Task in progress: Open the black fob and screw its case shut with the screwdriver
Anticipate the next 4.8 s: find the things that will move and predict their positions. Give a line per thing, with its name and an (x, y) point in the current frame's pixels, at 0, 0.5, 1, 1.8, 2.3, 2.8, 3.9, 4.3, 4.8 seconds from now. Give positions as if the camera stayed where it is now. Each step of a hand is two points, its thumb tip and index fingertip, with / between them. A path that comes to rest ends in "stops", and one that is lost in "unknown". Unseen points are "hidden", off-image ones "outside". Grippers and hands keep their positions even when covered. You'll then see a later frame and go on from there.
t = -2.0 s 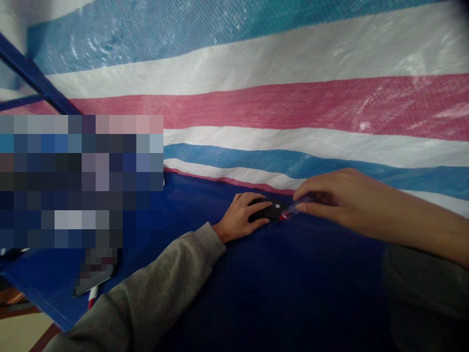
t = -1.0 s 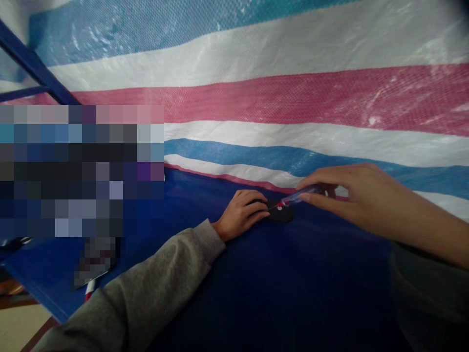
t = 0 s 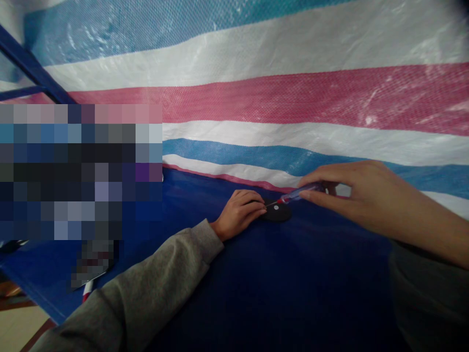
small screwdriver with clear blue and red handle: (292, 196) (291, 196) (290, 196) (289, 196) (290, 196) (289, 193) (290, 188) (306, 190) (301, 193)
left hand: (266, 212)/(266, 210) (266, 212)/(267, 209) (265, 211)/(267, 208) (262, 208)/(265, 206) (263, 206)/(264, 206) (261, 206)/(263, 205) (267, 214)/(269, 196) (270, 221)/(276, 202) (271, 222)/(277, 203)
right hand: (303, 190)/(298, 191) (301, 191)/(297, 192) (299, 193)/(293, 191) (299, 194)/(290, 192) (304, 193)/(289, 192) (303, 188)/(291, 185) (300, 182)/(297, 181) (308, 179)/(310, 183) (304, 183)/(302, 187)

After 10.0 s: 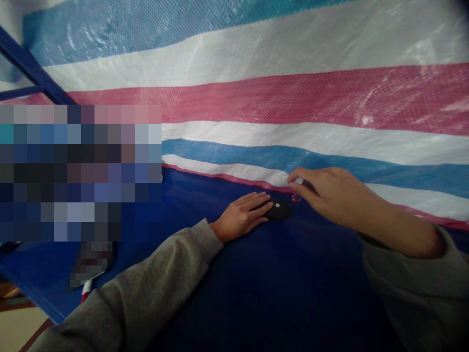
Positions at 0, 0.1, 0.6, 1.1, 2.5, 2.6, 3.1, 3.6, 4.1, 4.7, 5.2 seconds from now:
right hand: (293, 182)/(288, 183) (289, 184)/(288, 186) (295, 183)/(290, 189) (293, 181)/(287, 182) (294, 177)/(289, 176) (290, 178)/(291, 179) (292, 180)/(287, 180) (289, 179)/(286, 179) (291, 179)/(286, 175) (293, 178)/(283, 169) (296, 178)/(287, 169)

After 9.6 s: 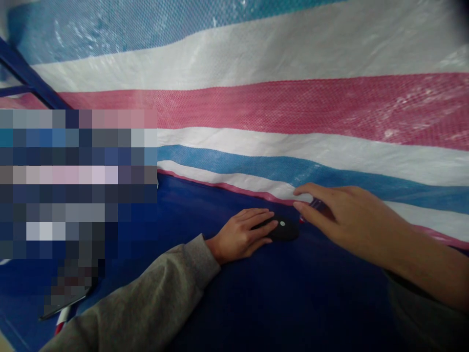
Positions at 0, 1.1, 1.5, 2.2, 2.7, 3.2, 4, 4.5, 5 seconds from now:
right hand: (299, 202)/(293, 193) (297, 200)/(294, 192) (310, 206)/(295, 193) (304, 200)/(301, 201) (296, 200)/(297, 198) (299, 200)/(296, 195) (304, 199)/(297, 197) (300, 200)/(299, 200) (303, 200)/(296, 198)

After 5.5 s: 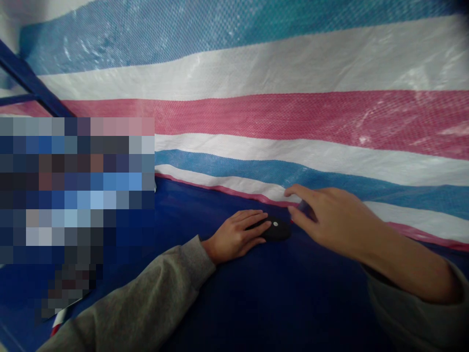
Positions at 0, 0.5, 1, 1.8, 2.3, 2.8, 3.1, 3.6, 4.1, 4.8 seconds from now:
black oval fob (mouse-like case): (271, 228) (270, 227) (263, 220) (263, 228) stops
small screwdriver with clear blue and red handle: (298, 213) (306, 220) (276, 258) (271, 264) stops
left hand: (265, 243)/(274, 225) (265, 243)/(271, 223) (259, 227)/(265, 210) (257, 225)/(262, 216) (254, 228)/(258, 222) (252, 229)/(255, 229) stops
right hand: (289, 203)/(285, 194) (305, 204)/(296, 206) (292, 257)/(280, 258) (269, 245)/(269, 219) stops

